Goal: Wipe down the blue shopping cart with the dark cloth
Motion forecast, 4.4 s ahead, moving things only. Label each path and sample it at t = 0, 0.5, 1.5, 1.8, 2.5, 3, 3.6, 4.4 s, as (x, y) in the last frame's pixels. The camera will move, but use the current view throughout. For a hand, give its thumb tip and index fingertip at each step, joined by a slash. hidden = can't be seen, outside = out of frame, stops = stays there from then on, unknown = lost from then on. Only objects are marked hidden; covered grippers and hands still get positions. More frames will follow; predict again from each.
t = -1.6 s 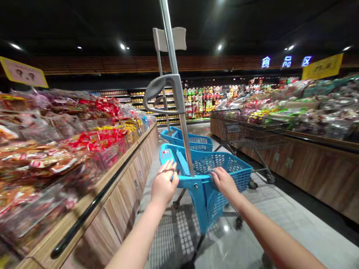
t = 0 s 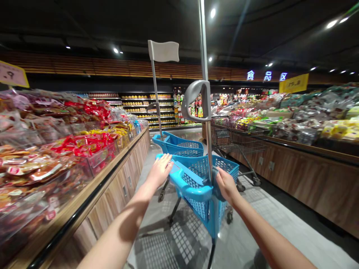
blue shopping cart with flag: (202, 183) (201, 185) (213, 186) (209, 184) (210, 181) (207, 182) stops
dark gray-blue cloth: (217, 184) (209, 178) (269, 164) (250, 187) (247, 181) (230, 183) (212, 165) (209, 168)
left hand: (173, 165)/(173, 158) (179, 169)/(178, 163) (198, 183)/(188, 179) (198, 179)/(190, 177) (199, 171)/(199, 179) (195, 176)/(192, 174) (199, 175)/(196, 170) (200, 176)/(196, 170)
right hand: (215, 172)/(210, 175) (220, 181)/(214, 170) (273, 152)/(273, 144) (243, 165)/(238, 160) (242, 159)/(243, 164) (223, 171)/(220, 166) (212, 170)/(208, 165) (209, 173)/(206, 168)

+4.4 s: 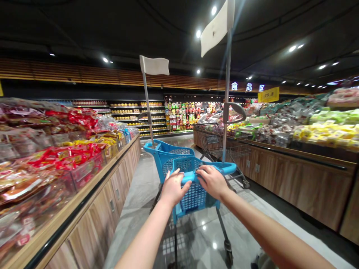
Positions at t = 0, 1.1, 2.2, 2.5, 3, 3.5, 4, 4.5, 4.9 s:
blue shopping cart with flag: (196, 186) (202, 191) (204, 189) (205, 181) (191, 192) (177, 191) (174, 193) (172, 201) (181, 198)
dark gray-blue cloth: (199, 173) (213, 172) (216, 175) (240, 167) (216, 181) (206, 173) (207, 168) (202, 184) (212, 175)
left hand: (190, 181)/(187, 176) (194, 185)/(191, 182) (203, 186)/(194, 186) (222, 193)/(209, 189) (182, 174)/(183, 169) (187, 181)/(186, 176) (175, 191)/(173, 184) (170, 198)/(163, 189) (157, 202)/(155, 196)
right hand: (199, 178)/(196, 174) (211, 168)/(209, 156) (219, 181)/(215, 175) (239, 164)/(238, 163) (222, 186)/(217, 179) (205, 181)/(203, 179) (209, 170)/(208, 168) (189, 194)/(186, 192) (211, 177)/(212, 175)

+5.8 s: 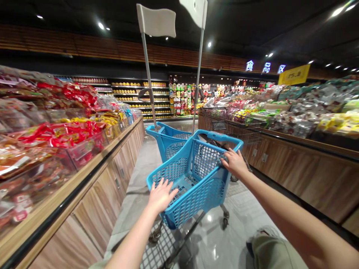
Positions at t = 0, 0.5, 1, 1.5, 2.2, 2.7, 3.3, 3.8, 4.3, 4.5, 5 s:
blue shopping cart with flag: (192, 179) (192, 179) (193, 177) (193, 180) (192, 181) (197, 186) (202, 187) (202, 186) (198, 194) (189, 200) (176, 194)
dark gray-blue cloth: (225, 159) (212, 175) (208, 176) (227, 156) (195, 191) (206, 189) (191, 225) (230, 162) (220, 182) (215, 190) (197, 178)
left hand: (178, 190)/(174, 183) (176, 193)/(171, 188) (183, 191)/(178, 188) (180, 195)/(176, 193) (177, 195)/(173, 189) (165, 191)/(161, 177) (173, 193)/(168, 178) (175, 194)/(170, 182) (168, 204)/(164, 192) (158, 218)/(153, 204) (154, 213)/(153, 196)
right hand: (222, 159)/(223, 157) (208, 172)/(211, 171) (204, 174)/(204, 173) (225, 152)/(226, 154) (193, 187)/(193, 186) (208, 187)/(207, 185) (185, 234)/(185, 222) (228, 163)/(229, 162) (219, 183)/(218, 180) (214, 191)/(213, 187) (195, 180)/(194, 179)

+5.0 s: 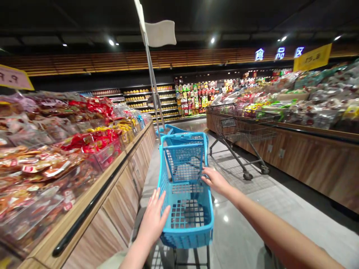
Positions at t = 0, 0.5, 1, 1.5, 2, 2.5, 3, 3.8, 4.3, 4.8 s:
blue shopping cart with flag: (185, 191) (183, 190) (187, 183) (191, 179) (192, 178) (191, 181) (192, 183) (191, 180) stops
dark gray-blue cloth: (204, 176) (211, 202) (203, 206) (220, 199) (226, 197) (221, 204) (233, 186) (226, 197) (219, 209) (215, 213)
left hand: (167, 208)/(165, 193) (176, 198)/(171, 185) (185, 189)/(184, 183) (196, 189)/(196, 181) (184, 178)/(185, 175) (187, 183)/(188, 175) (185, 184)/(190, 183) (185, 182)/(189, 176) (190, 179)/(189, 175) (192, 182)/(190, 175)
right hand: (203, 178)/(202, 177) (209, 206)/(207, 206) (205, 210)/(204, 205) (221, 200)/(218, 197) (226, 191)/(224, 190) (224, 213)/(218, 204) (234, 191)/(230, 190) (235, 199)/(227, 194) (221, 205)/(215, 199) (226, 226)/(211, 210)

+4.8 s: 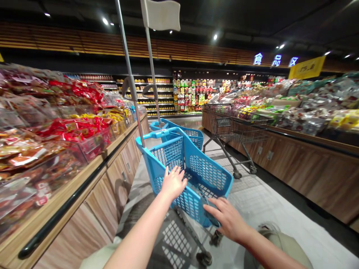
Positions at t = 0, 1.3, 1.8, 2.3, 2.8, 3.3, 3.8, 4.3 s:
blue shopping cart with flag: (186, 176) (191, 180) (193, 182) (192, 181) (190, 180) (191, 179) (190, 180) (191, 183)
dark gray-blue cloth: (209, 211) (235, 182) (202, 177) (226, 178) (212, 177) (214, 175) (222, 179) (235, 185)
left hand: (187, 178)/(186, 172) (183, 175)/(182, 166) (184, 175)/(182, 166) (185, 176)/(182, 166) (184, 174)/(180, 166) (185, 176)/(181, 167) (185, 176)/(182, 169) (185, 179)/(182, 172)
right hand: (219, 224)/(205, 207) (233, 178)/(231, 174) (200, 176)/(199, 174) (229, 170)/(228, 173) (207, 160)/(209, 167) (206, 178)/(206, 172) (218, 169)/(218, 160) (231, 173)/(231, 177)

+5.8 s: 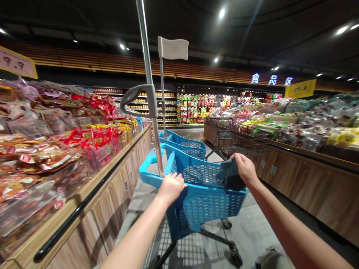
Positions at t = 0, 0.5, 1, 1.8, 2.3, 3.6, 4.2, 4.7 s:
dark gray-blue cloth: (231, 174) (219, 190) (212, 191) (214, 190) (214, 192) (197, 188) (230, 188) (222, 192)
right hand: (236, 154)/(232, 161) (209, 169)/(210, 169) (208, 191)/(207, 186) (212, 189)/(212, 186) (218, 190)/(219, 189) (198, 186)/(199, 187) (232, 185)/(233, 192) (218, 188)/(218, 185)

